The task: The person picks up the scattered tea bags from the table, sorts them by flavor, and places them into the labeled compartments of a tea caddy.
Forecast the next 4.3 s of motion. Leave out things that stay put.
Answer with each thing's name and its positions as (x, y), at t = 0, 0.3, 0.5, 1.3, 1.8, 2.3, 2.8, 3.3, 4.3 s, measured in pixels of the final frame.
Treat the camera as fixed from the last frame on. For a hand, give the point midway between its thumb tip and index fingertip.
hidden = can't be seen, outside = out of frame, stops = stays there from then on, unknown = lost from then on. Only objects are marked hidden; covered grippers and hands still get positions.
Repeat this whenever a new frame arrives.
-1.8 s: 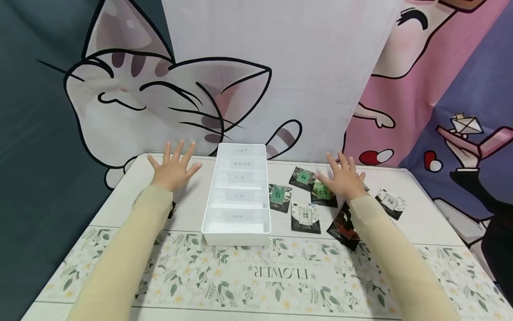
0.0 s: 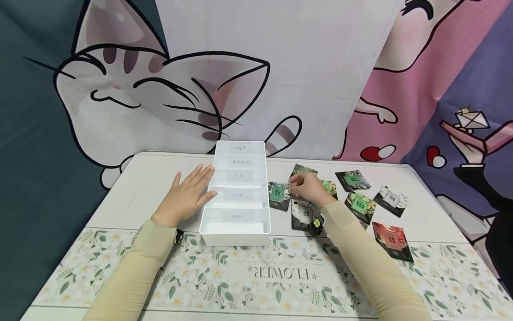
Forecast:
dark green jasmine tea bag: (279, 195) (278, 194) (277, 193) (279, 190) (281, 180) (284, 167) (283, 156) (275, 147) (255, 148)
right hand: (289, 187) (289, 184) (289, 181) (290, 181) (293, 172) (297, 161) (296, 149) (288, 140) (267, 143)

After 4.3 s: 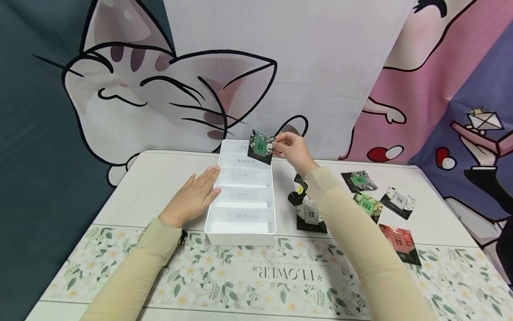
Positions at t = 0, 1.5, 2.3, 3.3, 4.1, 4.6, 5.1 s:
dark green jasmine tea bag: (261, 147) (256, 161) stops
right hand: (273, 143) (301, 155) (322, 167) (315, 172) (316, 173) (318, 170) (311, 175)

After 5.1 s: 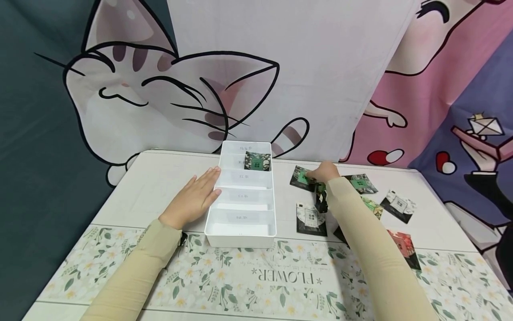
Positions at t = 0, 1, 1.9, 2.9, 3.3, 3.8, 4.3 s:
green and black tea bag: (303, 178) (299, 177) (299, 173) (296, 164) (284, 168) (263, 191) (259, 203)
right hand: (312, 177) (305, 173) (306, 168) (311, 166) (301, 171) (281, 190) (275, 199)

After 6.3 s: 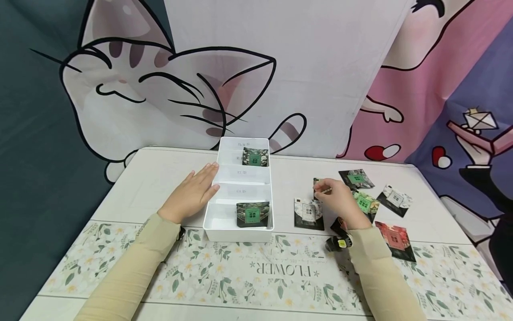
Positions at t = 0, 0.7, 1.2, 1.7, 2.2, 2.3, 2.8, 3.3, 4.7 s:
white and black tea bag: (309, 214) (307, 214) (305, 213) (303, 210) (295, 204) (294, 202) (295, 192) (296, 180) (258, 174)
right hand: (315, 192) (317, 201) (316, 200) (312, 193) (308, 192) (308, 190) (311, 183) (315, 171) (275, 164)

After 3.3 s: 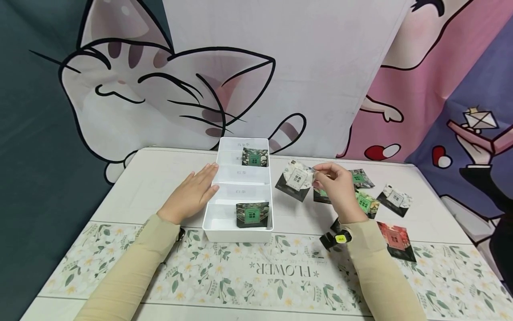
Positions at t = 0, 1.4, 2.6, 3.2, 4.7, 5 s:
white and black tea bag: (296, 180) (258, 175) (254, 195) stops
right hand: (314, 171) (274, 164) (267, 180) (280, 177) (337, 180) (335, 189)

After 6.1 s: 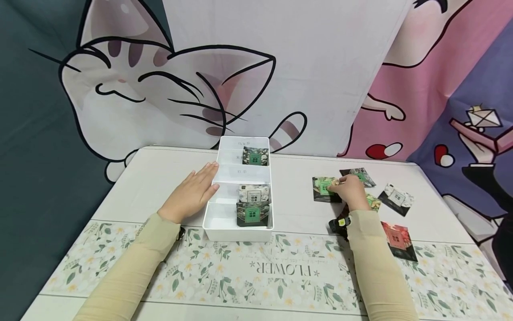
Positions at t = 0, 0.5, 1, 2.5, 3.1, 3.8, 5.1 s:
light green oolong tea bag: (325, 189) (324, 188) (318, 182) (293, 143) (276, 130) (261, 132) (255, 145)
right hand: (335, 184) (332, 179) (328, 175) (307, 143) (289, 131) (274, 131) (271, 140)

